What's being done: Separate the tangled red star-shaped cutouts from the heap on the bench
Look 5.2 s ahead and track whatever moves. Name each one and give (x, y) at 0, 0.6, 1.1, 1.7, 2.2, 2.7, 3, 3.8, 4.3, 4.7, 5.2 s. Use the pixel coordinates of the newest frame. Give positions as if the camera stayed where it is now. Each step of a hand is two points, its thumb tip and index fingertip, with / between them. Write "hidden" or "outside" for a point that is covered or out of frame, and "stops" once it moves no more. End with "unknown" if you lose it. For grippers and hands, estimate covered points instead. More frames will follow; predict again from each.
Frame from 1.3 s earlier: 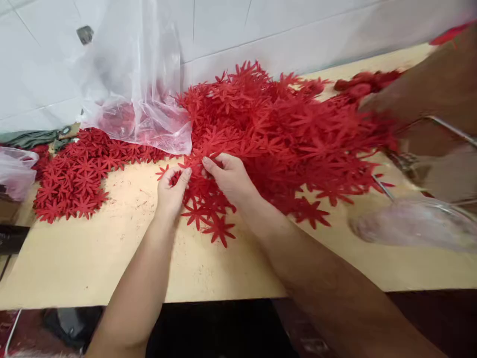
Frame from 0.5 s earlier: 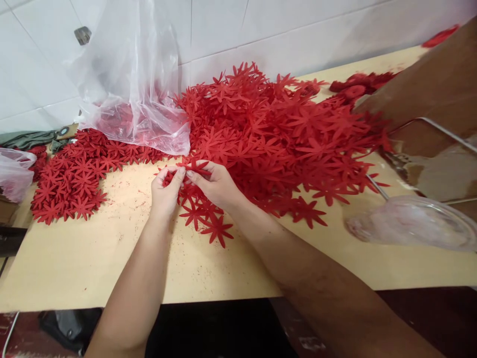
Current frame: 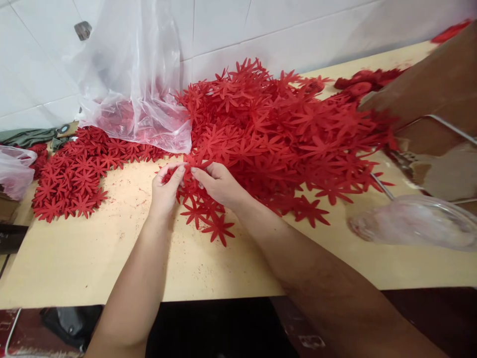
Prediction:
small bunch of red star-shaped cutouts: (179, 173) (181, 170) (175, 175) (167, 174) (178, 171) (166, 172) (185, 171) (172, 173) (174, 173) (172, 174) (182, 173)
left hand: (186, 165)/(185, 165) (187, 165)/(180, 174) (188, 166)/(183, 176) (181, 163)/(178, 167) (185, 172)/(179, 163) (179, 168)/(172, 162) (199, 172)/(193, 168) (189, 165)/(182, 169) (191, 166)/(189, 163) (188, 168)/(182, 170) (185, 175)/(182, 161)
right hand: (187, 169)/(190, 180) (186, 172)/(188, 171) (190, 166)/(196, 167) (226, 146)/(225, 130) (190, 175)/(189, 173) (206, 154)/(210, 157) (196, 167)/(199, 163) (212, 152)/(216, 144) (206, 152)/(213, 154) (212, 148)/(214, 154) (181, 183)/(182, 168)

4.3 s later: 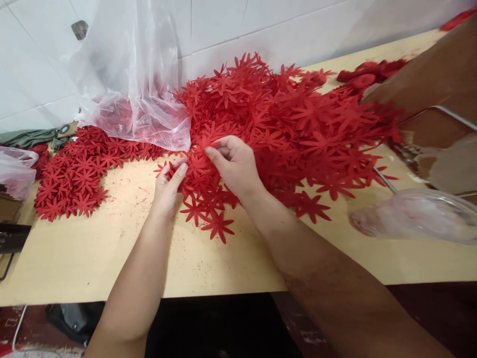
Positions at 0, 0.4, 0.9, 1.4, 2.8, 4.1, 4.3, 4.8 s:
left hand: (189, 164)/(187, 161) (187, 165)/(181, 168) (184, 173)/(181, 158) (187, 164)/(182, 164) (192, 168)/(184, 164) (190, 166)/(186, 165) (184, 164)/(186, 173) (186, 166)/(180, 165)
right hand: (204, 149)/(211, 151) (210, 145)/(213, 151) (180, 180)/(181, 166) (182, 172)/(187, 167) (198, 161)/(197, 162) (191, 160)/(210, 173) (190, 165)/(192, 174) (210, 143)/(213, 145)

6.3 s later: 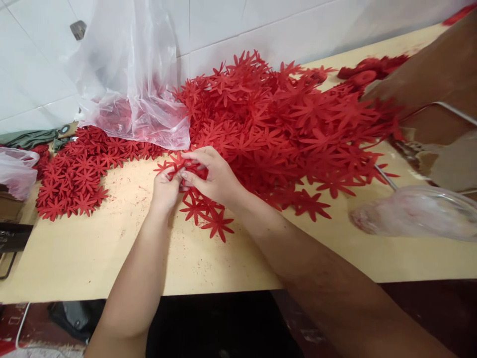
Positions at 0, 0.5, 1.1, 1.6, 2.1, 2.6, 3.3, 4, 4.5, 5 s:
small bunch of red star-shaped cutouts: (177, 166) (178, 167) (177, 173) (170, 173) (163, 172) (155, 171) (155, 174) (155, 176) hidden hidden
left hand: (191, 167)/(188, 171) (184, 167)/(195, 161) (177, 172)/(185, 166) unknown
right hand: (184, 174)/(180, 162) (198, 161)/(199, 160) (228, 131)/(222, 114) (134, 170)/(140, 160) (136, 166)/(139, 164) (161, 176)/(161, 177) (140, 187)/(144, 166) (148, 155)/(146, 147) (157, 141)/(151, 143) (125, 166)/(130, 148)

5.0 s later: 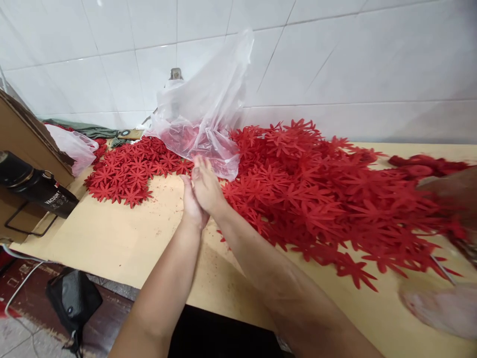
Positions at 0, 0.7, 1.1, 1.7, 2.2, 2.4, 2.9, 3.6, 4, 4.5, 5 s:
small bunch of red star-shaped cutouts: hidden hidden hidden hidden (226, 187) (216, 189) (224, 188) (225, 190) (239, 190) (240, 188) (245, 190)
left hand: (185, 175)/(206, 160) (195, 173)/(218, 166) (203, 176)/(219, 168) unknown
right hand: (191, 171)/(191, 158) (198, 170)/(196, 152) (197, 175)/(195, 152) (199, 177)/(199, 154) (252, 154)/(226, 158) (286, 178)/(272, 177) outside outside (237, 199)/(239, 184) (241, 192)/(240, 189) (250, 188)/(253, 203)

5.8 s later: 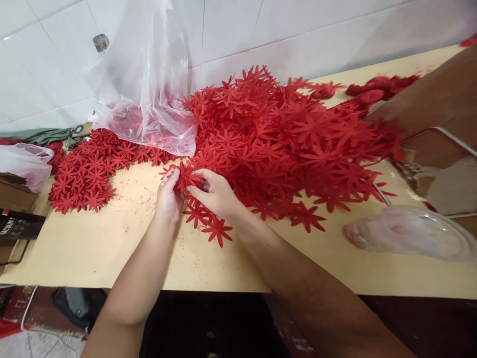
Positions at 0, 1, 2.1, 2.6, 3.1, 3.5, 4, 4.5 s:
small bunch of red star-shaped cutouts: (186, 179) (197, 176) (191, 175) (191, 172) (192, 174) (168, 172) (179, 175) (194, 173)
left hand: (180, 169)/(183, 167) (181, 168)/(192, 171) (190, 170)/(190, 172) (200, 175)/(197, 172) (200, 173)/(196, 176) (170, 165)/(177, 170) (180, 169)/(185, 170) (184, 167)/(199, 172)
right hand: (184, 188)/(186, 178) (194, 179)/(192, 168) (197, 178)/(194, 181) (198, 172)/(204, 177) (202, 165)/(208, 172) (230, 149)/(235, 156) (226, 160)/(230, 149) (191, 182)/(193, 172)

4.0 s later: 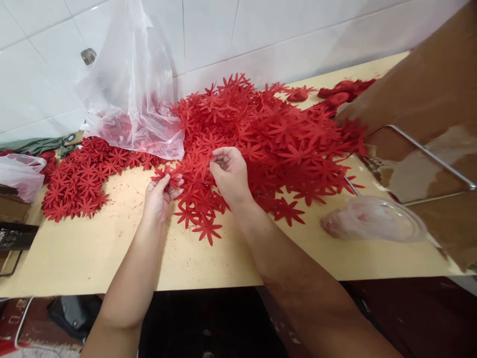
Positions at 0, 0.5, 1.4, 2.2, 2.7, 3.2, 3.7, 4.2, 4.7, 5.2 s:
small bunch of red star-shaped cutouts: (168, 179) (182, 176) (184, 178) (178, 177) (173, 180) (181, 177) (173, 178) stops
left hand: (169, 173)/(174, 174) (172, 171)/(187, 175) (176, 173)/(185, 175) (187, 176)/(187, 180) (187, 175)/(182, 185) (182, 177)/(184, 179) (183, 174)/(178, 187) (183, 174)/(177, 183) (183, 176)/(179, 181) (182, 176)/(178, 185)
right hand: (211, 163)/(214, 153) (180, 185)/(182, 175) (181, 182)/(181, 167) (207, 159)/(202, 162) (198, 171)/(199, 152) (184, 176)/(186, 175) (197, 166)/(206, 163) (184, 179)/(186, 176) (203, 160)/(211, 162) (188, 178)/(190, 173)

